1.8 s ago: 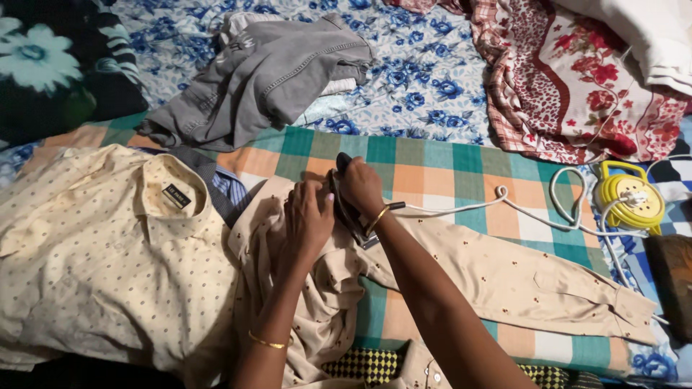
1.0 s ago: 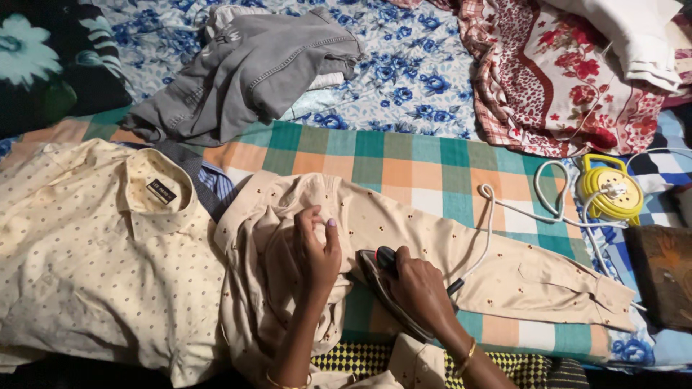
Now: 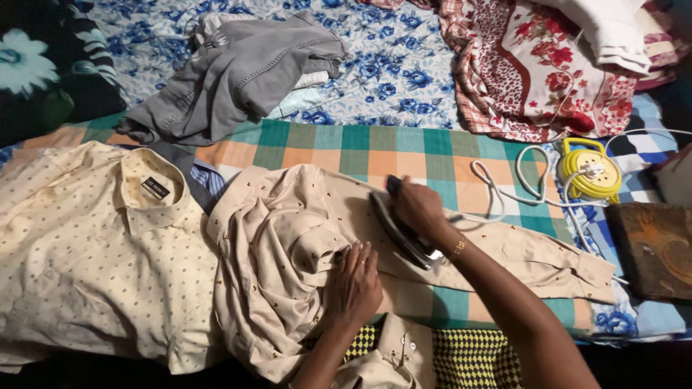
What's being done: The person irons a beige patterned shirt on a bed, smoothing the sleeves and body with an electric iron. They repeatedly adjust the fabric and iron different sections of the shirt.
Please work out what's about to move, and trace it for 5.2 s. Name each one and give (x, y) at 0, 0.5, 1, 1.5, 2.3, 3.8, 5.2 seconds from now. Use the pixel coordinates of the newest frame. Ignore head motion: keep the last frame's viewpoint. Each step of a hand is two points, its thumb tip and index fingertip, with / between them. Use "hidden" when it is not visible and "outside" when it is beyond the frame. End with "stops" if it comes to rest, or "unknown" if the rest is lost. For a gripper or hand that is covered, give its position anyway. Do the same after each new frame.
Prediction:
black electric iron: (403, 227) (471, 257) (360, 202) (353, 207) (440, 212) (504, 182) (504, 182)
beige patterned shirt: (322, 251) (322, 247) (318, 251) (321, 249) (317, 244) (323, 244) (306, 112)
left hand: (374, 273)/(371, 252) (371, 270)/(370, 261) (374, 277)/(371, 268) (368, 269)/(357, 256) (370, 271)/(363, 256) (366, 219)/(370, 208) outside
right hand: (393, 197)/(407, 189) (457, 228)/(478, 222) (341, 186)/(355, 173) (328, 188)/(344, 176) (436, 191)/(451, 188) (541, 241)/(549, 227) (590, 205)/(594, 208)

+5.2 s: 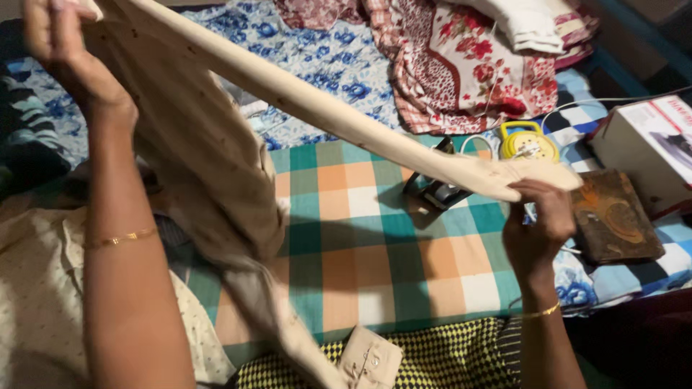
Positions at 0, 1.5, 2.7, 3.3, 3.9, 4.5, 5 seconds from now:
black electric iron: (437, 186) (437, 186) (437, 186) (404, 175) (326, 267) (272, 259) (406, 265)
beige patterned shirt: (211, 151) (285, 233) (275, 231) (275, 233) (256, 238) (244, 225) (283, 236)
left hand: (69, 24)/(88, 34) (235, 245)/(233, 248) (246, 257)/(241, 242) (250, 253)/(243, 232) (196, 267)/(221, 246) (223, 217)/(224, 217) (298, 206)/(297, 204)
right hand: (515, 195)/(517, 198) (531, 285)/(536, 283) (483, 225)/(502, 210) (406, 169)/(414, 156) (322, 262)/(332, 241) (245, 256)/(265, 237) (396, 246)/(418, 237)

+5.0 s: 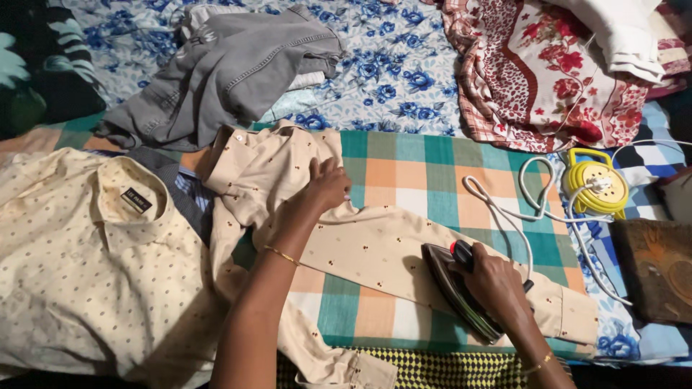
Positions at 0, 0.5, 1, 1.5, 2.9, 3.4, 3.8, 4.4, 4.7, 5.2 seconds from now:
black electric iron: (465, 289) (412, 244) (355, 214) (491, 285) (310, 250) (447, 290) (474, 297) (416, 281) (380, 264) (437, 265)
beige patterned shirt: (324, 227) (321, 221) (306, 217) (320, 217) (303, 207) (319, 228) (328, 220) (313, 227) (291, 232) (315, 231)
left hand: (343, 198)/(342, 195) (339, 171)/(339, 166) (299, 243)/(290, 242) (302, 244)/(294, 231) (281, 270)/(270, 261) (316, 258)/(296, 243) (351, 247)/(347, 237) (253, 236)/(244, 218) (281, 274)/(273, 257) (362, 285)/(348, 258)
right hand: (451, 264)/(475, 257) (400, 221)/(415, 215) (336, 187)/(353, 182) (485, 254)/(508, 255) (285, 236)/(301, 222) (440, 259)/(458, 257) (463, 265)/(489, 267) (404, 263)/(423, 255) (360, 246)/(381, 237) (418, 243)/(438, 232)

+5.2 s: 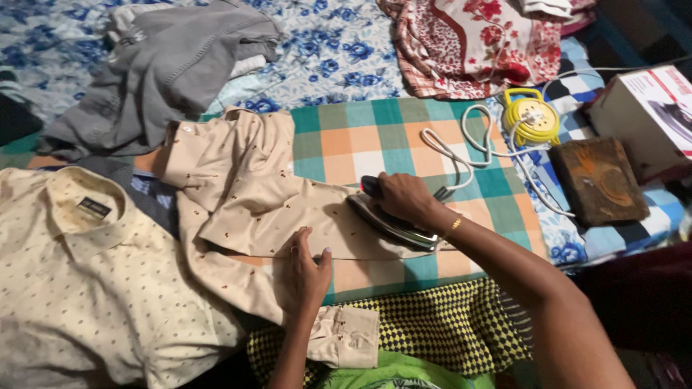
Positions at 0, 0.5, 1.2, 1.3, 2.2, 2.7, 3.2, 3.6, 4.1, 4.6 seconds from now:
black electric iron: (393, 218) (465, 229) (430, 218) (428, 217) (376, 205) (401, 145) (465, 157) (475, 155) stops
beige patterned shirt: (265, 211) (265, 211) (265, 211) (265, 211) (265, 211) (265, 211) (265, 211) (265, 211) (279, 207) (300, 209)
left hand: (328, 251)/(310, 229) (342, 258)/(329, 240) (369, 265)/(355, 238) (369, 264)/(355, 237) (337, 241)/(329, 234) (333, 237)/(321, 230) (335, 237)/(323, 230) (284, 237)/(261, 234) (303, 226)/(288, 216) (391, 294)/(392, 288)
right hand: (372, 201)/(389, 189) (453, 211)/(473, 201) (415, 208)/(431, 194) (413, 209)/(430, 195) (360, 203)/(374, 183) (393, 128)/(414, 121) (482, 153)/(482, 161) (485, 176)/(511, 171) (394, 214)/(402, 204) (329, 270)/(319, 234)

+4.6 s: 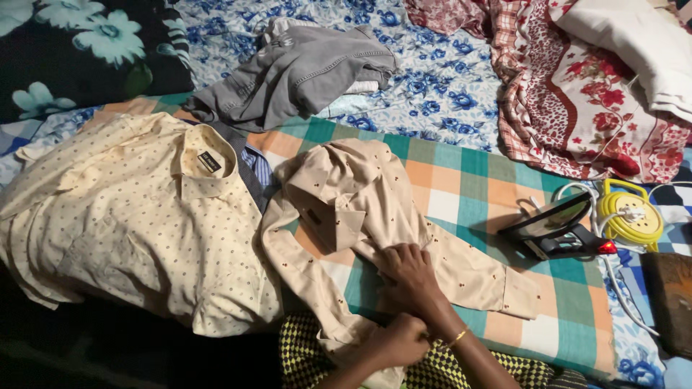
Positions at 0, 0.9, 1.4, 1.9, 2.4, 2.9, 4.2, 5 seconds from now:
beige patterned shirt: (373, 221) (442, 286) (464, 291) (528, 202) (490, 230) (484, 227) (460, 223) (418, 224)
left hand: (428, 338)/(430, 333) (314, 255)/(295, 233) (344, 206)/(351, 206) (437, 25)/outside (427, 263)/(416, 258) (430, 268)/(439, 272) (414, 293)/(419, 289) (314, 253)/(315, 242)
right hand: (378, 288)/(382, 250) outside outside (645, 370)/(649, 358) (481, 324)/(498, 300) (457, 306)/(459, 303) (492, 296)/(509, 268) (522, 275)/(515, 273)

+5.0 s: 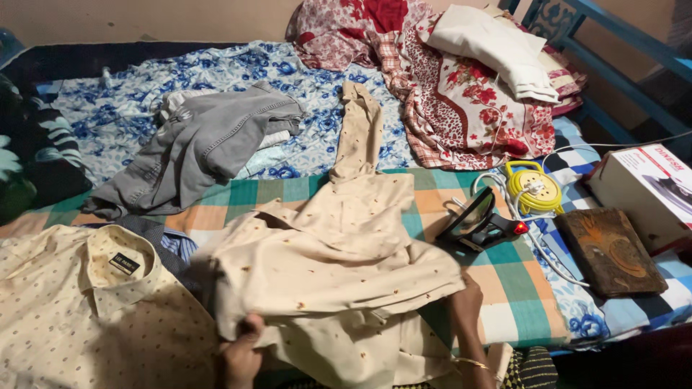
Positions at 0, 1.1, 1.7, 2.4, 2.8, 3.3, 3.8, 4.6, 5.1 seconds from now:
beige patterned shirt: (346, 259) (328, 279) (320, 287) (323, 256) (355, 57) (339, 206) (331, 217) (325, 223) (333, 221)
left hand: (254, 325)/(252, 313) (365, 348)/(366, 312) (284, 338)/(264, 334) (264, 183)/(262, 182) (188, 37)/(174, 19) (249, 301)/(242, 294) (195, 314)/(188, 299) (371, 306)/(373, 283) (342, 313)/(341, 309)
right hand: (453, 271)/(449, 271) (376, 359)/(370, 333) (399, 280)/(415, 272) (432, 194)/(419, 193) (500, 114)/(497, 89) (439, 295)/(449, 281) (441, 297)/(442, 286) (457, 303)/(456, 290) (466, 301)/(464, 295)

